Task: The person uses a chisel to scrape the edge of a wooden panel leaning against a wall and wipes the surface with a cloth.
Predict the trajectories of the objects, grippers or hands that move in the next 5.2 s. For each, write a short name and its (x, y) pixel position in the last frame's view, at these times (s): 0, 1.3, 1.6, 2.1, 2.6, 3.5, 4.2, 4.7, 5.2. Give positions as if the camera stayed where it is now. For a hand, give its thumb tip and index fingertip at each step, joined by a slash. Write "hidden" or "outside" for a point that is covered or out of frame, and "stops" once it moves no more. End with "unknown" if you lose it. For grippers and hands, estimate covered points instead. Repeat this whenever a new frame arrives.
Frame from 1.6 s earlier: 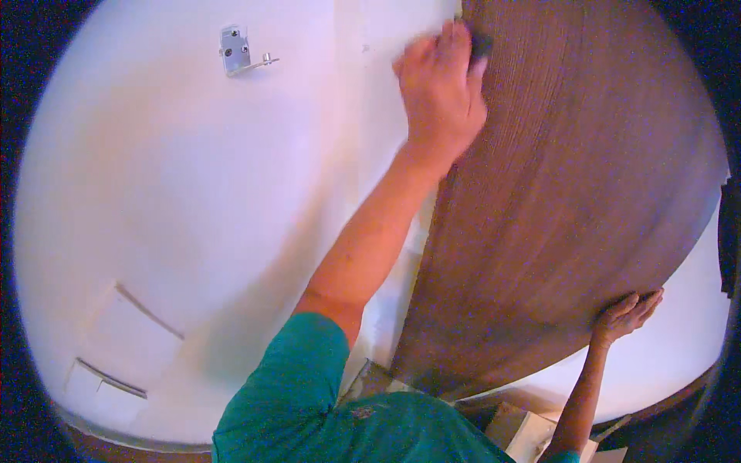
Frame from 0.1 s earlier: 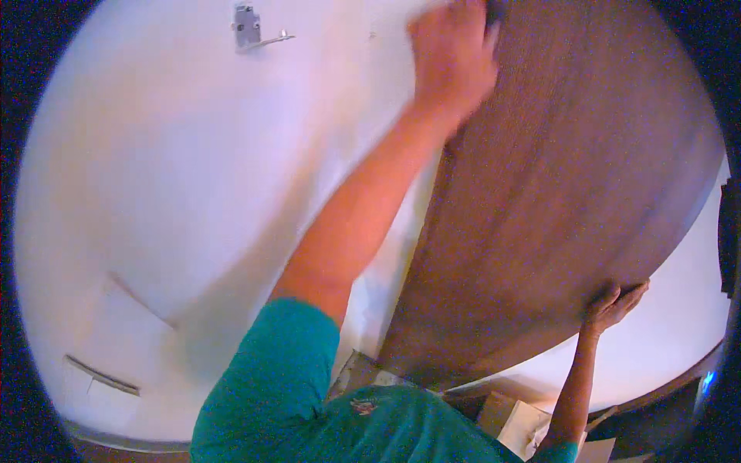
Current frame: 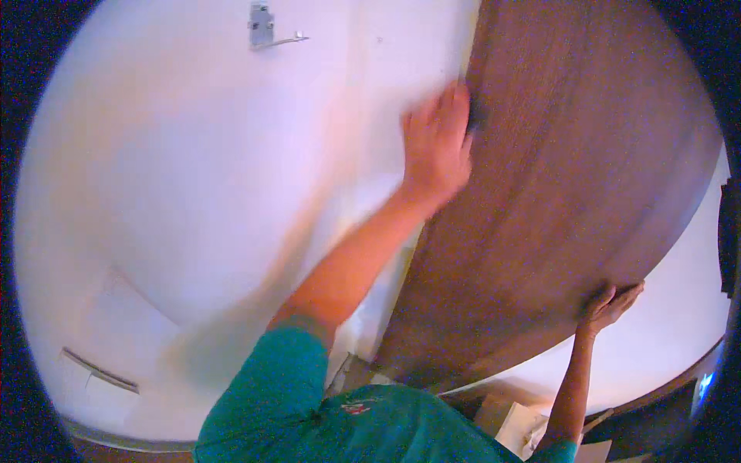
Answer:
dark folded sandpaper: (472, 119) (377, 214) (466, 147) (475, 96) (481, 44) hidden (388, 207) (368, 230) (385, 214)
left hand: (471, 130)/(459, 87) (385, 228)/(372, 198) (461, 163)/(452, 127) outside (486, 52)/(473, 20) unknown
right hand: (612, 286)/(641, 282) (504, 42)/(487, 3) (518, 29)/outside (664, 235)/(687, 225) (658, 234)/(687, 228) (653, 238)/(679, 223) (528, 148)/(553, 84) (500, 44)/(477, 7) outside

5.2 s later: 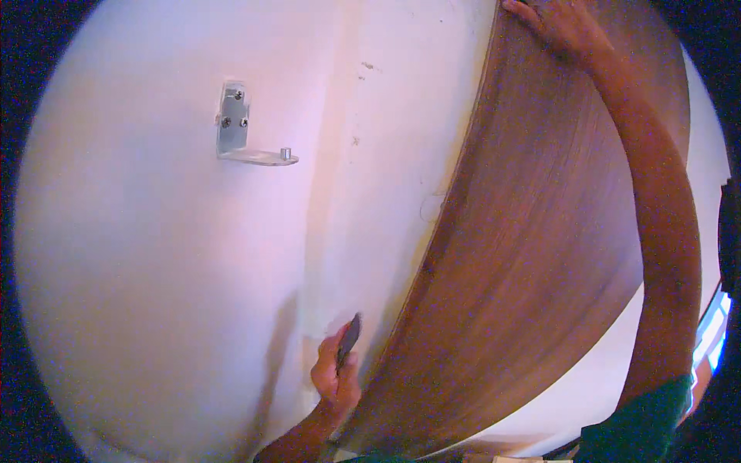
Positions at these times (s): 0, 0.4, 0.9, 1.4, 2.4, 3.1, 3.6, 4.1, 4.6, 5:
dark folded sandpaper: (348, 338) (478, 10) (483, 34) (485, 6) (462, 154) (472, 93) (445, 203) (482, 48) (466, 100) (477, 44)
left hand: (350, 352)/(342, 330) (493, 33)/(469, 9) (501, 67)/(477, 15) (495, 26)/outside (447, 170)/(454, 125) (458, 113)/(467, 74) (432, 209)/(444, 170) (469, 84)/(468, 51) (452, 124)/(454, 86) (468, 63)/(470, 32)
right hand: outside (588, 93)/(587, 44) (645, 240)/(664, 209) (638, 237)/(656, 210) (638, 239)/(655, 211) unknown

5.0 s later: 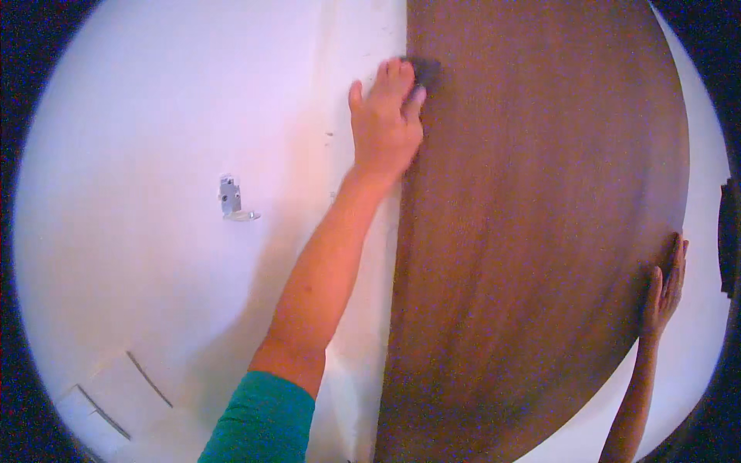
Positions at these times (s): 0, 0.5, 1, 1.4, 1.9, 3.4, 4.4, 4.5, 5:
dark folded sandpaper: (421, 75) (423, 60) (424, 46) (436, 81) (454, 142) (349, 404) (309, 432) (305, 432) (368, 433)
left hand: (421, 96)/(411, 67) outside (420, 65)/(408, 37) outside (441, 168)/(428, 121) (364, 418)/(355, 395) (344, 440)/(339, 418) (345, 440)/(339, 418) (369, 441)/(370, 433)
right hand: (664, 264)/(682, 237) (672, 255)/(690, 226) (675, 250)/(693, 221) (675, 256)/(694, 227) (677, 253)/(692, 225) (456, 142)/(412, 92) (532, 129)/(454, 36) (529, 178)/(449, 69) (408, 462)/(406, 412)

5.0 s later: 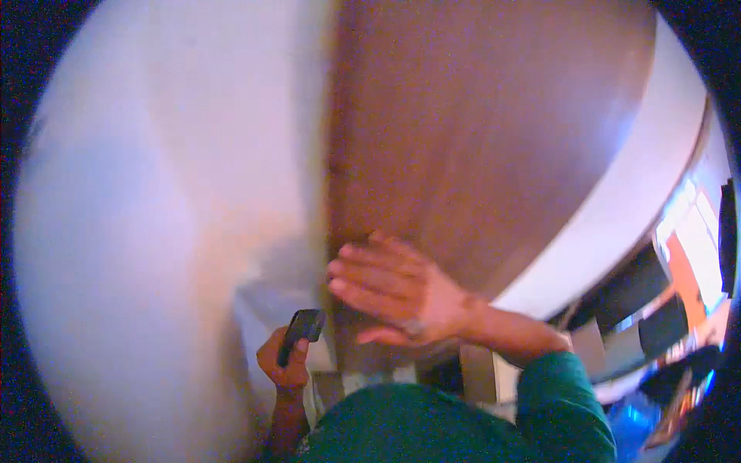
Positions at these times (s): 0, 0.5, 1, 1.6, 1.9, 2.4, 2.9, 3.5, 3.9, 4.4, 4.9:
dark folded sandpaper: (303, 330) (479, 360) (489, 367) (479, 351) stops
left hand: (302, 340)/(296, 330) (443, 365)/(443, 349) (494, 379)/(493, 364) (461, 376)/(448, 371) (407, 412)/(389, 409) unknown
right hand: (365, 340)/(336, 283) (504, 357)/(505, 351) (522, 371)/(524, 370) (482, 372)/(476, 362) (425, 398)/(405, 392) (335, 447)/(324, 449) outside unknown

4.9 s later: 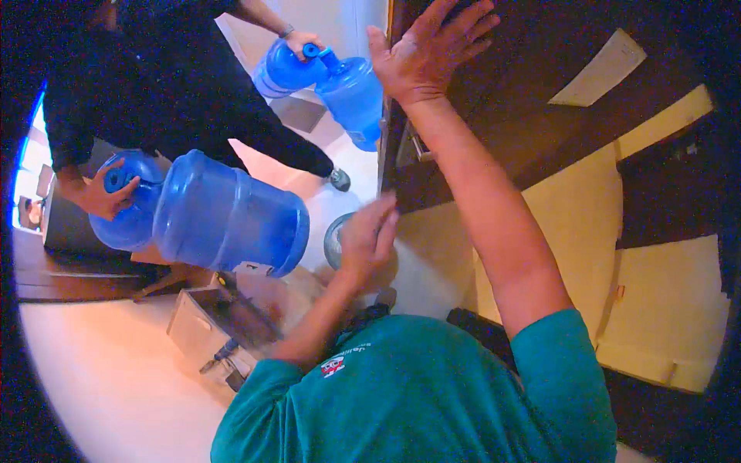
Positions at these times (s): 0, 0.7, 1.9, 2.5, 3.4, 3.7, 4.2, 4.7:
dark wooden door with blue covering on one side: (533, 93) (554, 49) outside outside outside outside outside outside
left hand: (391, 219)/(390, 202) (479, 119)/(469, 114) (405, 63)/(402, 60) outside outside outside outside outside
right hand: (373, 28)/outside (448, 28)/outside (388, 14)/(383, 8) outside outside outside outside outside

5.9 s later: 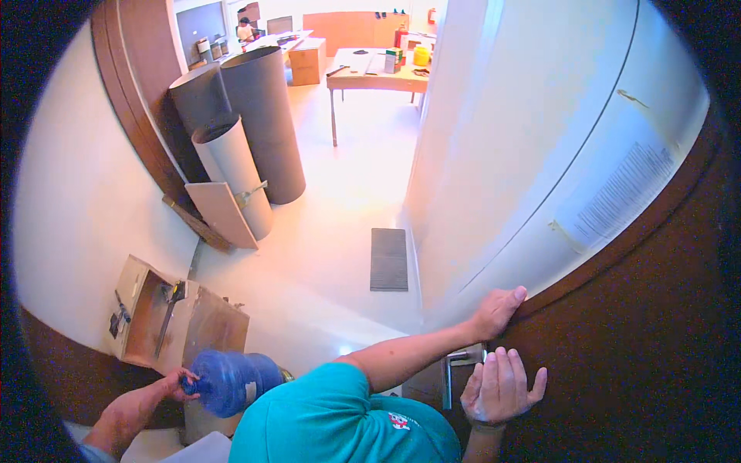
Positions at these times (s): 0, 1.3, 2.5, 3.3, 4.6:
dark wooden door with blue covering on one side: (614, 353) (597, 389) (544, 417) outside hidden
left hand: (517, 288)/(516, 315) (335, 409)/(329, 408) outside outside unknown
right hand: (481, 369)/(493, 356) (497, 374)/(503, 366) (422, 398)/(425, 397) (321, 430)/(316, 422) (149, 387)/(148, 376)

